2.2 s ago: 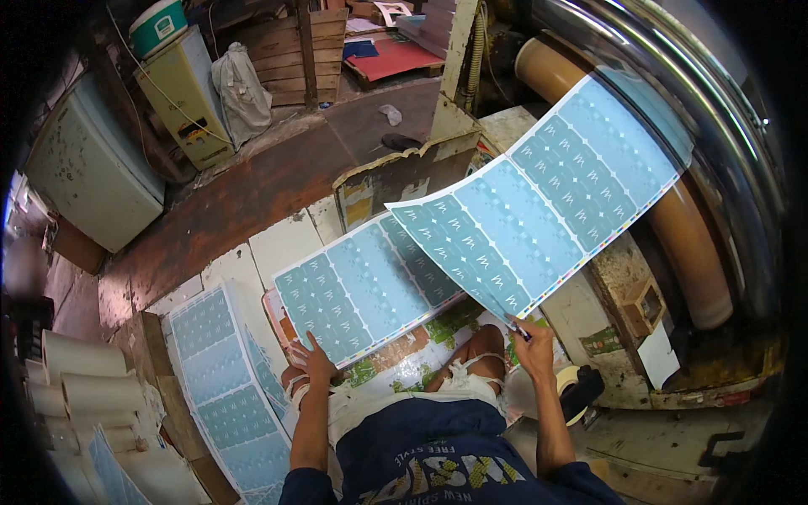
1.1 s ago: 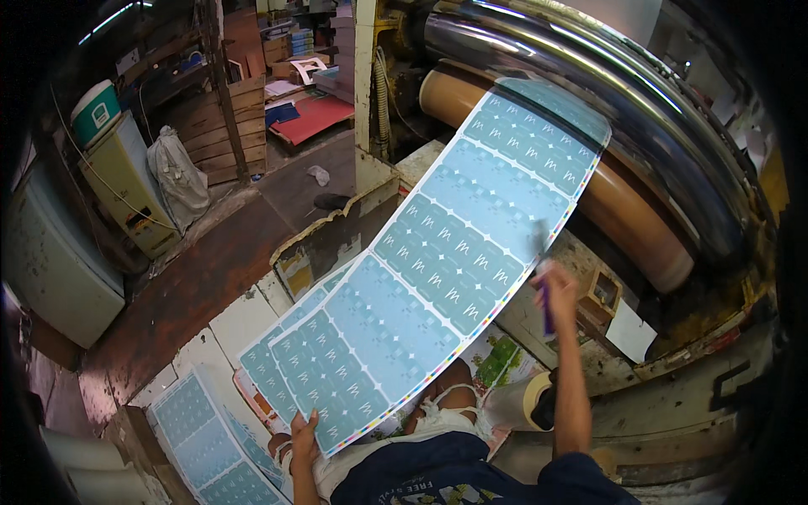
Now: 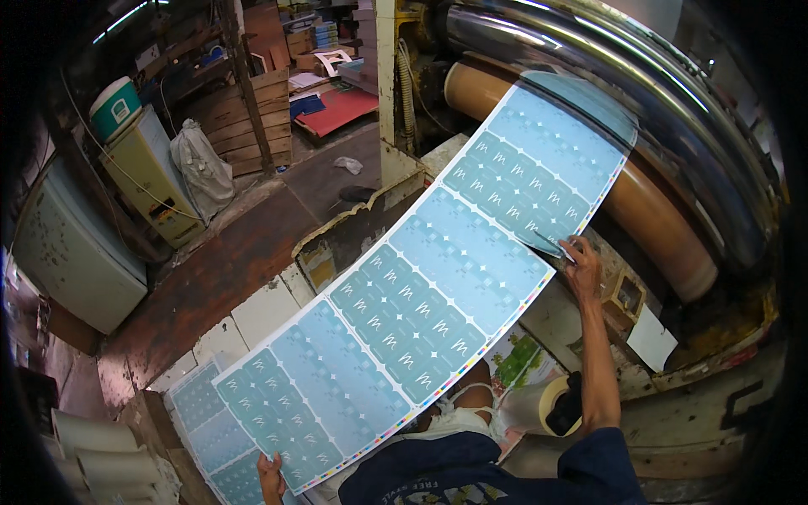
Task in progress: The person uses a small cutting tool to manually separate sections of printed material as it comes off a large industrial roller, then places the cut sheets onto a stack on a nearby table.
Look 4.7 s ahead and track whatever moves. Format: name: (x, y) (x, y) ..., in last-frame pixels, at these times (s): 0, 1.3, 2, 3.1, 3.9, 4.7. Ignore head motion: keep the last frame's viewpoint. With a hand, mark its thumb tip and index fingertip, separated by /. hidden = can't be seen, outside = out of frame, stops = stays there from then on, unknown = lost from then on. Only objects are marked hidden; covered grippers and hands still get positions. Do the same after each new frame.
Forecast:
purple-handled knife: (555, 247) (504, 316) (467, 363) (602, 230) (570, 221) (514, 290)
blue and teal printed sheet: (369, 347) (378, 313) (336, 338) (269, 361) hidden hidden
blue and teal printed sheet: (537, 170) (535, 176) (509, 209) (426, 295) (392, 323) (346, 349)
blue and teal printed sheet: hidden hidden hidden (553, 136) (553, 141) (502, 211)
left hand: (278, 453)/(277, 448) (324, 399)/(283, 384) (333, 420)/(297, 394) (326, 413)/(325, 403) (294, 441)/(291, 429) (282, 430)/(275, 421)
right hand: (575, 265)/(562, 242) (513, 327)/(508, 312) (476, 366)/(467, 357) (608, 213)/(600, 211) (597, 232)/(585, 193) (526, 309)/(515, 287)

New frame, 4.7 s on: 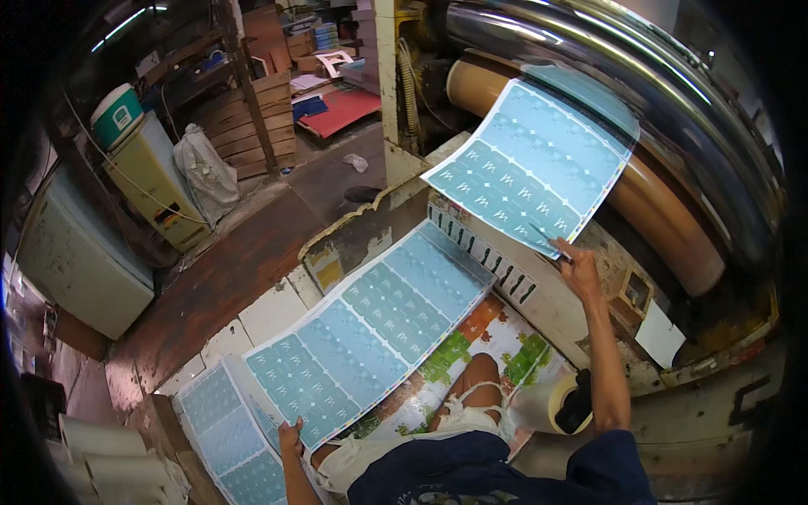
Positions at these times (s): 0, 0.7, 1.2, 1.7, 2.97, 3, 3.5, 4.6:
purple-handled knife: (553, 245) (543, 294) (543, 331) (504, 327) (613, 209) (611, 211) (604, 181) (587, 202)
blue and teal printed sheet: (372, 326) (370, 302) (362, 330) (332, 331) hidden hidden hidden hidden
blue and teal printed sheet: (537, 170) (535, 161) (548, 159) (539, 160) (436, 276) (434, 280) (414, 298) (399, 288)
blue and teal printed sheet: hidden hidden hidden hidden (576, 105) (576, 105) (577, 111) (566, 124)
left hand: (302, 420)/(294, 411) (353, 366)/(323, 342) (428, 341)/(408, 313) (425, 298)/(423, 295) (297, 407)/(286, 394) (291, 413)/(279, 400) (286, 424)/(275, 411) (309, 364)/(299, 359)
right hand: (566, 263)/(554, 242) (549, 303)/(534, 274) (548, 336)/(534, 310) (515, 337)/(501, 310) (617, 192)/(609, 196) (613, 197)/(605, 201) (621, 193)/(618, 157) (592, 214)/(583, 194)

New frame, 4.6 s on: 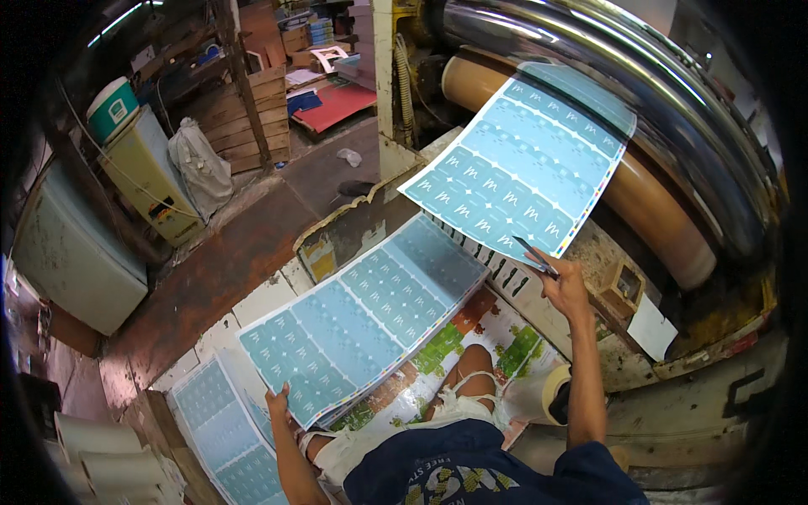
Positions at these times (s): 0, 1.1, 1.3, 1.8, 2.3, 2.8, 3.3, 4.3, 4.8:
purple-handled knife: (538, 258) (490, 314) (474, 320) (501, 332) (626, 181) (611, 184) (610, 159) (490, 314) (485, 335)
blue and teal printed sheet: (369, 316) (349, 323) (336, 327) (334, 299) (334, 299) hidden hidden hidden hidden
blue and teal printed sheet: (524, 170) (542, 150) (537, 148) (522, 164) (505, 190) (467, 226) (468, 250) (337, 359) (340, 343)
blue and teal printed sheet: hidden hidden hidden hidden (600, 70) (600, 70) (602, 69) (405, 307) (411, 295)
left hand: (288, 383)/(280, 378) (336, 407)/(306, 380) (336, 406)/(303, 378) (413, 288)/(414, 283) (394, 319)/(383, 311) (343, 359)/(332, 346) (346, 380)/(339, 373) (273, 422)/(269, 416) (289, 410)/(263, 399)
right hand: (542, 270)/(534, 250) (513, 320)/(497, 300) (501, 326)/(486, 301) (480, 343)/(463, 318) (628, 166)/(620, 166) (613, 168)/(607, 171) (628, 176)/(622, 137) (493, 333)/(489, 311) (490, 352)/(485, 327)

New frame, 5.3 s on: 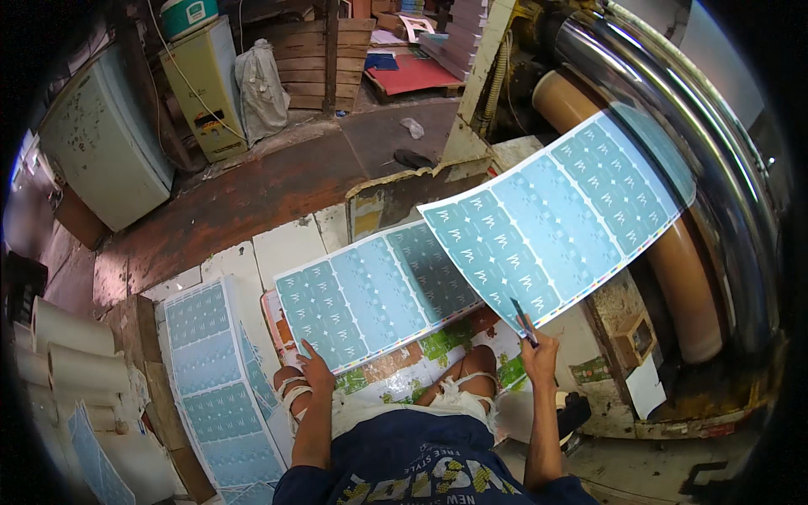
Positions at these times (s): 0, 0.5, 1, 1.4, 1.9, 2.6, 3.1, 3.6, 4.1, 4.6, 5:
purple-handled knife: (525, 323) (506, 339) (494, 341) (646, 244) (690, 220) (592, 258) (588, 260) (564, 276) (564, 305) (493, 331) (476, 351)
blue and teal printed sheet: (385, 290) (360, 274) (360, 274) (360, 274) (360, 274) (360, 274) hidden hidden hidden hidden hidden
blue and teal printed sheet: (568, 208) (603, 178) (604, 178) (587, 190) (584, 196) (422, 299) (389, 304) (400, 288) (432, 275) (400, 277) (420, 260)
blue and teal printed sheet: hidden hidden hidden (665, 131) (665, 131) (596, 187) (581, 190) (588, 197) (593, 203) (583, 206) (567, 212)
left hand: (323, 371)/(300, 339) (383, 344)/(366, 332) (465, 308)/(458, 305) (438, 309)/(432, 300) (426, 312)/(414, 297) (299, 373)/(297, 363) (271, 382)/(267, 370) (303, 347)/(297, 338) (351, 332)/(312, 308) (370, 356)/(317, 333) (431, 307)/(447, 322)
right hand: (527, 338)/(527, 316) (507, 346)/(504, 325) (506, 356)/(500, 337) (645, 244)/(647, 227) (695, 214)/(687, 218) (610, 277)/(613, 247) (598, 276)/(593, 260) (570, 289)/(568, 276) (565, 307)/(562, 291) (516, 336)/(510, 324) (489, 349)/(482, 339)

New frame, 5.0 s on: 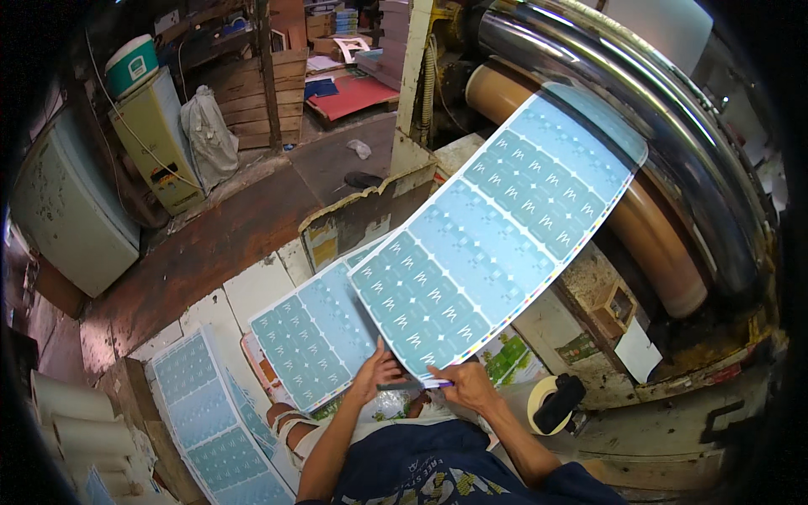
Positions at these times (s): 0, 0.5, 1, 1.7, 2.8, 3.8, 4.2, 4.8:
purple-handled knife: (429, 383) (483, 319) (608, 246) (593, 247) (515, 297) (451, 368) (413, 395) (424, 390)
blue and teal printed sheet: (505, 221) (482, 235) (447, 276) (398, 315) (343, 335) (335, 329) (315, 338) (295, 339)
blue and teal printed sheet: hidden hidden (562, 172) (562, 172) (466, 261) (315, 389) (434, 269) (479, 236)
left hand: (380, 342)/(402, 352) (392, 376)/(390, 364) (347, 405)/(347, 392) (301, 431)/(299, 419) (289, 411)/(285, 411) (308, 404)/(281, 383) (313, 399)/(283, 376) (383, 375)/(377, 360)
right hand: (442, 378)/(433, 369) (491, 338)/(489, 331) (613, 241)/(602, 243) (580, 261)/(590, 248) (513, 309)/(515, 296) (469, 373)/(459, 354) (442, 392)/(429, 374) (439, 403)/(434, 382)

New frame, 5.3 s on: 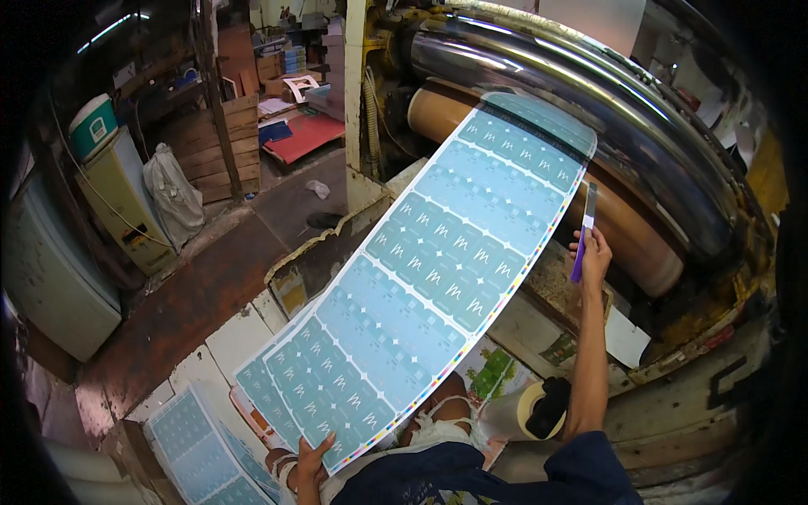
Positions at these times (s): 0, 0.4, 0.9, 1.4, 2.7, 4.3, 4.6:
purple-handled knife: (585, 232) (548, 248) (534, 232) (517, 244) (492, 327) (582, 224) (571, 228)
blue and teal printed sheet: (414, 293) (379, 320) (363, 344) (352, 366) (346, 338) (265, 373) (265, 373)
blue and teal printed sheet: (524, 141) (524, 141) (514, 161) (513, 174) (504, 201) (430, 273) (414, 296)
left hand: (334, 436)/(324, 422) (299, 456)/(288, 442) (293, 480)/(282, 467) (287, 496)/(275, 483) (317, 429)/(271, 432) (328, 411)/(322, 401) (309, 428)/(303, 417)
right hand: (587, 228)/(585, 223) (549, 245)/(546, 248) (553, 244)/(553, 213) (546, 255)/(528, 237) (516, 335)/(495, 316) (584, 214)/(580, 215) (572, 218)/(567, 224)

